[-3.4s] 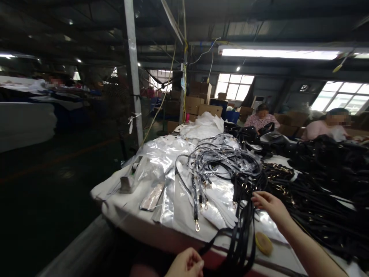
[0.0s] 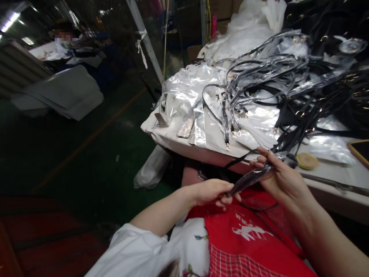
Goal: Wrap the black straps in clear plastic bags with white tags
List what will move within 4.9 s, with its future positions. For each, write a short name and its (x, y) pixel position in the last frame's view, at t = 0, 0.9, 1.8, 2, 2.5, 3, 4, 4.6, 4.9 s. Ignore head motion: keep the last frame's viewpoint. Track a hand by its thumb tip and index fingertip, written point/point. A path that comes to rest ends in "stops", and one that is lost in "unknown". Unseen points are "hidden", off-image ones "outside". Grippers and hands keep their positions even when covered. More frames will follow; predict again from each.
black strap in clear plastic sleeve: (249, 179) (242, 179) (228, 166) (217, 166) (240, 152) (233, 171) (216, 148) (231, 157) (214, 153)
left hand: (236, 185)/(240, 201) (236, 183)/(237, 197) (222, 148)/(227, 157) (216, 128)/(221, 131) (239, 164)/(239, 177) (227, 159)/(224, 183) (196, 100)/(212, 118) (227, 141)/(236, 162) (219, 146)/(217, 148)
right hand: (266, 151)/(260, 150) (247, 162)/(243, 162) (221, 182)/(218, 191) (220, 191)/(217, 197) (237, 158)/(233, 139) (253, 167)/(251, 182) (208, 186)/(205, 189) (226, 168)/(220, 165) (224, 186)/(218, 196)

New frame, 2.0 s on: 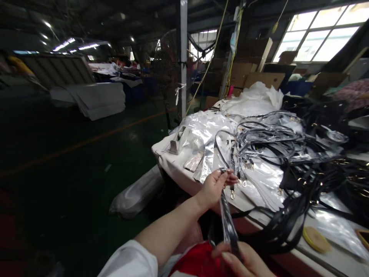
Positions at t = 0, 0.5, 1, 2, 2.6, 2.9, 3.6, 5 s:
black strap in clear plastic sleeve: (227, 215) (251, 207) (246, 228) (235, 198) (244, 210) (228, 200) (228, 181) (230, 182)
left hand: (231, 176)/(235, 179) (254, 222)/(251, 236) (247, 213)/(238, 240) (231, 156)/(237, 170) (244, 193)/(250, 217) (234, 195)/(231, 196) (223, 159)/(235, 173) (242, 194)/(235, 191)
right hand: (229, 249)/(221, 256) (247, 212)/(243, 189) (265, 229)/(261, 247) (218, 239)/(211, 241) (236, 221)/(228, 214) (236, 243)/(225, 255) (216, 232)/(206, 230) (248, 208)/(235, 215)

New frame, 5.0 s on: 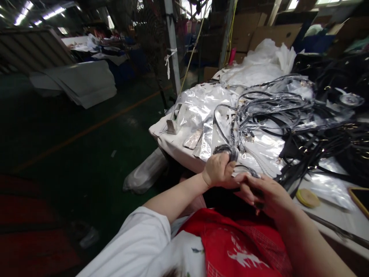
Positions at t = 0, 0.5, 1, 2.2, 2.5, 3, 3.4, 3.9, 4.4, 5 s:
black strap in clear plastic sleeve: (227, 155) (227, 186) (230, 203) (230, 220) (229, 223) (231, 220) (227, 222) (229, 222) (233, 223) (234, 228)
white serrated tag: hidden hidden hidden hidden (282, 154) (230, 215) (231, 215) (232, 216) (243, 219) (238, 209)
left hand: (239, 165)/(232, 164) (231, 171)/(230, 190) (233, 179)/(236, 183) (235, 202)/(237, 208) (235, 202)/(236, 209) (232, 199)/(235, 206) (234, 201)/(236, 209) (235, 201)/(236, 210) (236, 202)/(235, 210) (241, 211)/(239, 216)
right hand: (244, 177)/(231, 184) (242, 183)/(233, 181) (231, 195)/(228, 198) (261, 157)/(261, 160) (283, 150)/(282, 151) (239, 223)/(250, 233) (231, 218)/(236, 227) (234, 218)/(236, 227) (245, 219)/(252, 226) (238, 199)/(240, 210)

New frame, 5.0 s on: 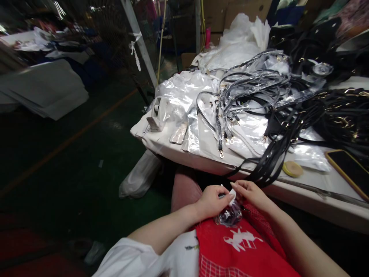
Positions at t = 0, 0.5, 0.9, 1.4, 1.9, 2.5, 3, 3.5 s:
black strap in clear plastic sleeve: (229, 213) (227, 211) (229, 211) (231, 211) (235, 209) (235, 200) (229, 197) (232, 188)
white serrated tag: (232, 195) (236, 187) (237, 193) (241, 187) (245, 189) (245, 187) (237, 183) (246, 181)
left hand: (235, 196)/(233, 200) (234, 192)/(234, 196) (240, 191)/(240, 197) (241, 186)/(240, 196) (237, 176)/(239, 186) (234, 170)/(238, 179) (233, 168)/(232, 181) (227, 168)/(228, 173)
right hand: (230, 185)/(234, 194) (232, 187)/(233, 189) (241, 187)/(235, 189) (246, 184)/(239, 180) (251, 179)/(250, 186) (268, 186)/(264, 189) (249, 179)/(245, 189) unknown

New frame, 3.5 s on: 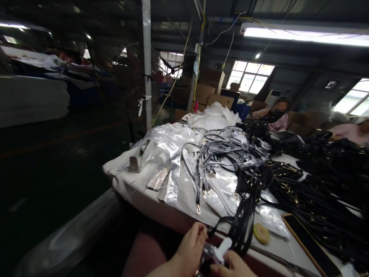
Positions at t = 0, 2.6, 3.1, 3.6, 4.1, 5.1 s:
black strap in clear plastic sleeve: (209, 259) (264, 150) stops
black strap in clear plastic sleeve: hidden (160, 211) (228, 222) (183, 237) (215, 225) (194, 261)
left hand: (204, 228)/(205, 237) (173, 188)/(184, 193) outside (191, 202)/(193, 211) (194, 237)/(200, 234) (189, 249)/(193, 256)

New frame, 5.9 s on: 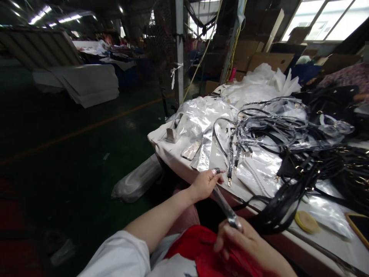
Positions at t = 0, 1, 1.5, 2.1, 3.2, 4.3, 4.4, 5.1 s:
black strap in clear plastic sleeve: (225, 204) (231, 201) (213, 193) (210, 198) (243, 206) (222, 169) (225, 180) (223, 205)
left hand: (225, 174)/(225, 182) (230, 199)/(227, 200) (218, 171)/(229, 178) (210, 162)/(216, 163) (245, 216)/(228, 219) (233, 173)/(229, 177) (237, 194)/(231, 193) (222, 182)/(228, 205)
right hand: (223, 226)/(215, 251) (249, 208)/(241, 228) (204, 232)/(198, 227) (217, 250)/(209, 261) (255, 211)/(249, 218) (231, 215)/(214, 219) (242, 209)/(227, 216) (232, 206)/(225, 210)

